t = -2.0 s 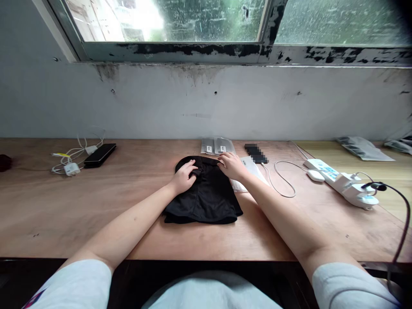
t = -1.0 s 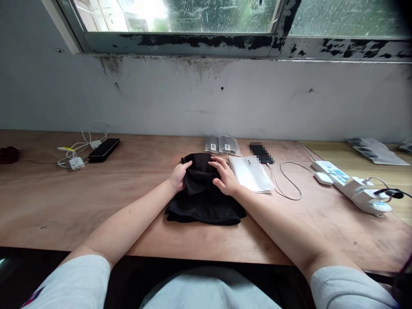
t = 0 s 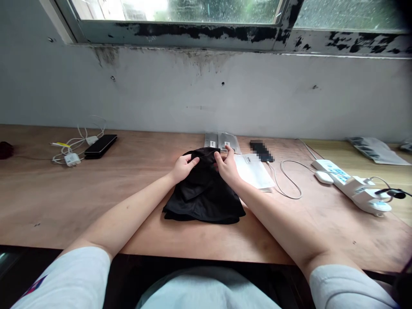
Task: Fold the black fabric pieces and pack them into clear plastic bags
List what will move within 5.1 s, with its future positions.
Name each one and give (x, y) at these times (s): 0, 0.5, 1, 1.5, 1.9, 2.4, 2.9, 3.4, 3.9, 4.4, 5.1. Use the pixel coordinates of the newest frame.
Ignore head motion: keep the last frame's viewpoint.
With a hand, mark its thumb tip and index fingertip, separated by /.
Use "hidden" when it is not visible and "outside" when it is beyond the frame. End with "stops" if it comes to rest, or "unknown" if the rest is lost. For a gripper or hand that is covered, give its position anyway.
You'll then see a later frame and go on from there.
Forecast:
black fabric piece: (204, 167) (202, 161) (208, 156) (205, 183) (204, 189) stops
clear plastic bag with label: (211, 140) (211, 140) (211, 140) (211, 140) (211, 140) (209, 139) (207, 129) (208, 154) (210, 157) stops
left hand: (200, 159)/(202, 160) (197, 148)/(201, 152) (171, 127)/(175, 131) (185, 150)/(184, 145) (206, 177)/(201, 164) (213, 187)/(213, 170) (209, 182)/(207, 167) (201, 172)/(197, 152) (198, 170)/(204, 163) (198, 170)/(205, 162) (200, 172)/(207, 165)

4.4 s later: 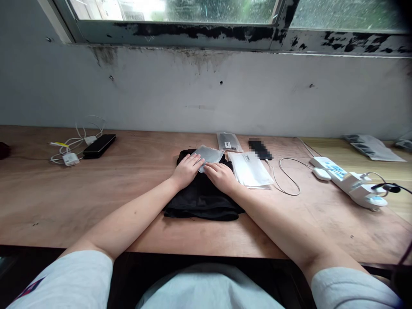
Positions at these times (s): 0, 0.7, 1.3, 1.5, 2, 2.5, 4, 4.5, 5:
black fabric piece: hidden hidden hidden hidden hidden (210, 159) (205, 165) stops
clear plastic bag with label: (209, 156) (208, 151) (204, 150) (204, 150) (201, 147) (207, 146) (240, 164) (241, 160) (246, 156)
left hand: (198, 168)/(204, 160) (200, 171)/(207, 163) (194, 161)/(201, 160) (193, 160)/(199, 157) (190, 155)/(186, 153) (198, 166)/(192, 152) (193, 163)/(194, 155) stops
right hand: (207, 172)/(203, 169) (205, 175)/(201, 173) (218, 161)/(215, 163) (223, 158)/(222, 161) (220, 154)/(223, 156) unknown

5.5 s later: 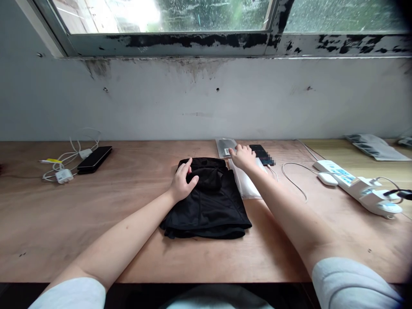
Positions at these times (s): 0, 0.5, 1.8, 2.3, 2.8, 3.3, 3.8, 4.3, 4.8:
black fabric piece: (207, 176) (209, 198) (204, 179) (200, 169) hidden (206, 198) (201, 208) stops
clear plastic bag with label: (226, 148) (226, 148) (226, 148) (226, 148) (226, 148) (226, 148) (226, 148) (227, 148) (219, 141)
left hand: (195, 176)/(195, 161) (207, 196)/(201, 197) (200, 167)/(201, 172) (190, 159)/(190, 167) (147, 138)/(157, 134) (185, 164)/(186, 154) (207, 188)/(200, 170) stops
right hand: (231, 148)/(237, 149) (227, 160)/(232, 159) (208, 191)/(202, 175) (207, 174)/(201, 167) (244, 139)/(248, 127) (234, 167)/(233, 162) (213, 177)/(218, 172) (234, 153)/(239, 151) (229, 138)/(232, 138)

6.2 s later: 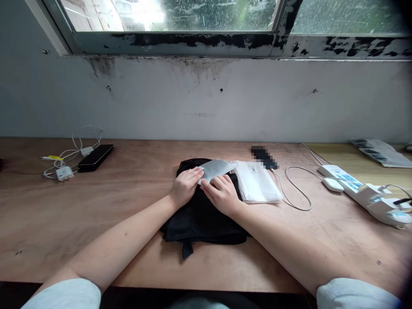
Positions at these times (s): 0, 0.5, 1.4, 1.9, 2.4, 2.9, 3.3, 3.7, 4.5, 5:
clear plastic bag with label: (215, 170) (216, 169) (202, 169) (200, 167) (197, 167) (195, 166) (195, 165) (194, 166) (209, 169) (213, 160)
left hand: (198, 179)/(206, 173) (199, 181)/(208, 176) (186, 167)/(191, 164) (182, 163)/(186, 161) (178, 161)/(183, 160) (179, 162)/(178, 157) (182, 165)/(177, 156) (179, 167)/(176, 156) (188, 171)/(189, 165) (197, 178)/(183, 155)
right hand: (205, 188)/(199, 183) (206, 187)/(202, 186) (214, 176)/(212, 177) (214, 176)/(212, 178) (215, 176)/(212, 178) (216, 175)/(214, 174) (216, 175)/(214, 174) (216, 176)/(215, 174) (222, 153)/(217, 162) (229, 149)/(226, 149)

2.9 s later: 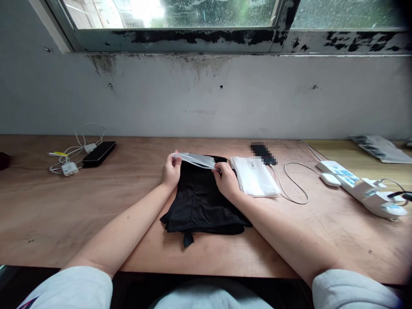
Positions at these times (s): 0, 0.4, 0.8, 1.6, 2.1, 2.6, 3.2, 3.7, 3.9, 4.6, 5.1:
clear plastic bag with label: (195, 160) (196, 159) (194, 161) (209, 164) (212, 155) (257, 161) (260, 183) (255, 179) (252, 174) stops
left hand: (180, 158)/(179, 153) (183, 160)/(178, 152) (180, 162)/(177, 151) (188, 166)/(189, 160) (197, 173)/(184, 151) (196, 171)/(194, 160) (194, 168)/(194, 163) (195, 171)/(200, 167) (201, 184)/(206, 170) (197, 172)/(197, 165) (190, 169)/(195, 162)
right hand: (215, 170)/(214, 169) (216, 170)/(214, 169) (215, 171)/(214, 169) (221, 149)/(216, 158) (228, 144)/(225, 144) (271, 146)/(270, 140) (256, 169)/(261, 169) (237, 166)/(239, 160) (235, 167)/(238, 161) (235, 165)/(239, 157) (215, 170)/(207, 159)

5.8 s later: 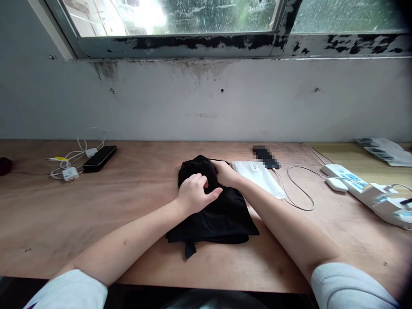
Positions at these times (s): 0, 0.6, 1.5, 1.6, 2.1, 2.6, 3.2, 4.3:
black fabric piece: (204, 173) (203, 157) (200, 165) (203, 165) (213, 188) (211, 197) stops
stack of clear plastic bags: (260, 184) (260, 184) (260, 184) (260, 184) (260, 184) (260, 184) (260, 184) (252, 188)
left hand: (219, 189)/(206, 189) (207, 171)/(204, 166) (172, 137)/(175, 135) (166, 135)/(169, 133) (181, 146)/(183, 143) (207, 185)/(203, 171) unknown
right hand: (212, 175)/(207, 173) (203, 175)/(199, 160) (222, 152)/(219, 142) (229, 147)/(227, 141) (238, 152)/(237, 149) (212, 173)/(215, 163) (232, 154)/(233, 153) (235, 161)/(239, 167)

